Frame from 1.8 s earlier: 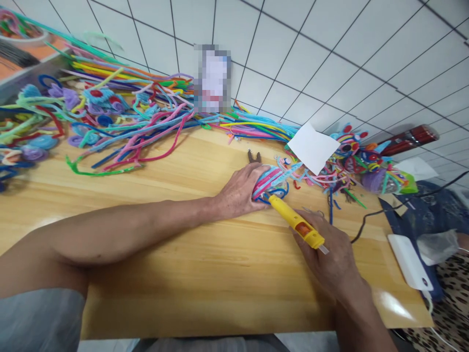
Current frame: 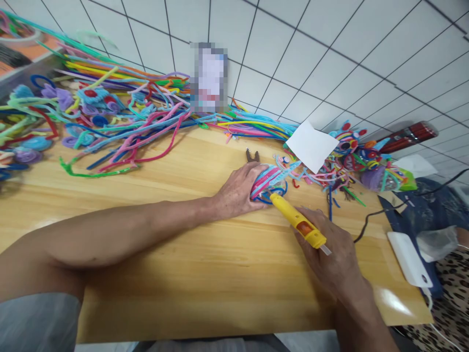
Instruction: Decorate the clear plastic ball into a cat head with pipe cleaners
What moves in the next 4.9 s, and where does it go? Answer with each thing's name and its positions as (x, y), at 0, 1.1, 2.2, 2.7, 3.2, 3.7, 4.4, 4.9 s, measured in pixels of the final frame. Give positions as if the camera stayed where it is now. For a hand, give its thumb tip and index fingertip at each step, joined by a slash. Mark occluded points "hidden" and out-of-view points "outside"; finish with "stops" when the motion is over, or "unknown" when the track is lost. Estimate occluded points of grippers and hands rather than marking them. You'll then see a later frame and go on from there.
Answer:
yellow hot glue gun: (298, 221) (301, 221) (301, 220) (301, 219) (351, 213) (325, 201) (316, 201) (314, 201)
left hand: (272, 209)/(271, 168) (272, 209)/(270, 168) (270, 209)/(270, 168) (269, 211)/(270, 168) (265, 206)/(267, 167) (264, 208)/(257, 168) stops
right hand: (299, 228)/(291, 208) (299, 228)/(294, 207) (297, 226)/(294, 208) (298, 225)/(293, 206) (329, 219)/(323, 214) (318, 205)/(310, 210) (313, 205)/(314, 220) (311, 205)/(316, 223)

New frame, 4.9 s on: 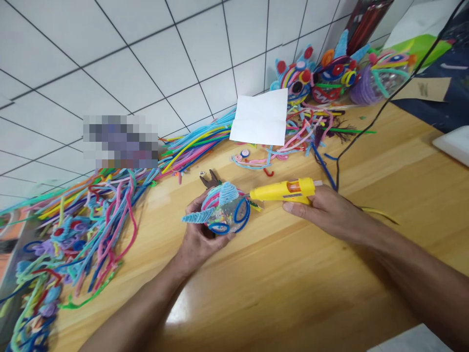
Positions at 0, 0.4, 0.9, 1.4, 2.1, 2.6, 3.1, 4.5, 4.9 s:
yellow hot glue gun: (284, 192) (284, 191) (283, 191) (284, 191) (284, 191) (445, 118) (397, 157) (393, 163) (393, 163)
green pipe cleaner: (353, 131) (353, 131) (353, 131) (353, 131) (353, 131) hidden hidden hidden (380, 65)
left hand: (235, 235)/(207, 197) (235, 235)/(207, 196) (233, 234)/(207, 197) (234, 234)/(208, 197) (234, 234)/(208, 196) (235, 231)/(212, 194) (235, 231)/(212, 191) stops
right hand: (280, 202)/(303, 215) (281, 202)/(300, 213) (282, 203)/(307, 213) (282, 203)/(308, 213) (281, 203)/(301, 213) (404, 129)/(393, 130) (394, 157)/(396, 155) unknown

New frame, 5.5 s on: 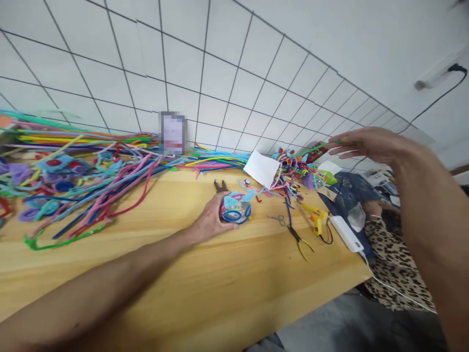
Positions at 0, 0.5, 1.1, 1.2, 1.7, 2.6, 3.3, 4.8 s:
green pipe cleaner: (327, 146) (300, 121) (233, 189) (225, 192) (226, 192) (271, 235) (242, 209) (246, 203)
left hand: (237, 227)/(230, 194) (238, 224)/(233, 195) (240, 223)/(235, 194) (240, 223)/(234, 194) (212, 189)/(217, 183) (258, 227)/(250, 239) (234, 223)/(221, 193) (232, 211)/(237, 195)
right hand: (336, 141)/(329, 144) (309, 158)/(304, 135) (268, 189)/(266, 190) (266, 192)/(266, 192) (255, 191)/(255, 193) (271, 247)/(263, 240) (251, 208)/(250, 210) (249, 202)/(252, 205)

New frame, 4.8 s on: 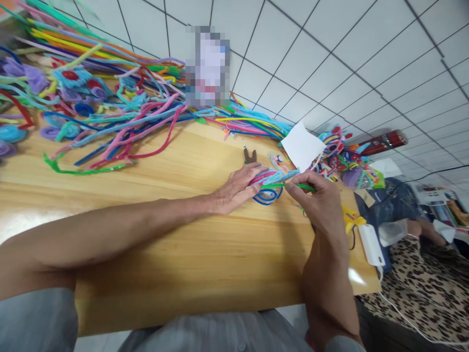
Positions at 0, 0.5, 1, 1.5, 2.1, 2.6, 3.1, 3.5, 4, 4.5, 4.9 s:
green pipe cleaner: (287, 186) (288, 186) (288, 187) (287, 187) (286, 188) (312, 185) (292, 181) (293, 185) stops
right hand: (287, 184)/(288, 188) (287, 184)/(288, 188) (279, 185)/(280, 188) (278, 185)/(280, 189) (277, 184)/(278, 186) (272, 198)/(273, 190) (262, 204)/(265, 189) stops

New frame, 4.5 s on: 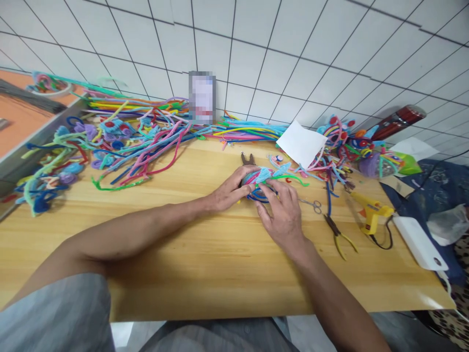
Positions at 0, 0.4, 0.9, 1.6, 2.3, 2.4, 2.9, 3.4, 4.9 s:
left hand: (255, 187)/(262, 169) (256, 188)/(264, 170) (253, 190)/(263, 170) (253, 186)/(249, 179) stops

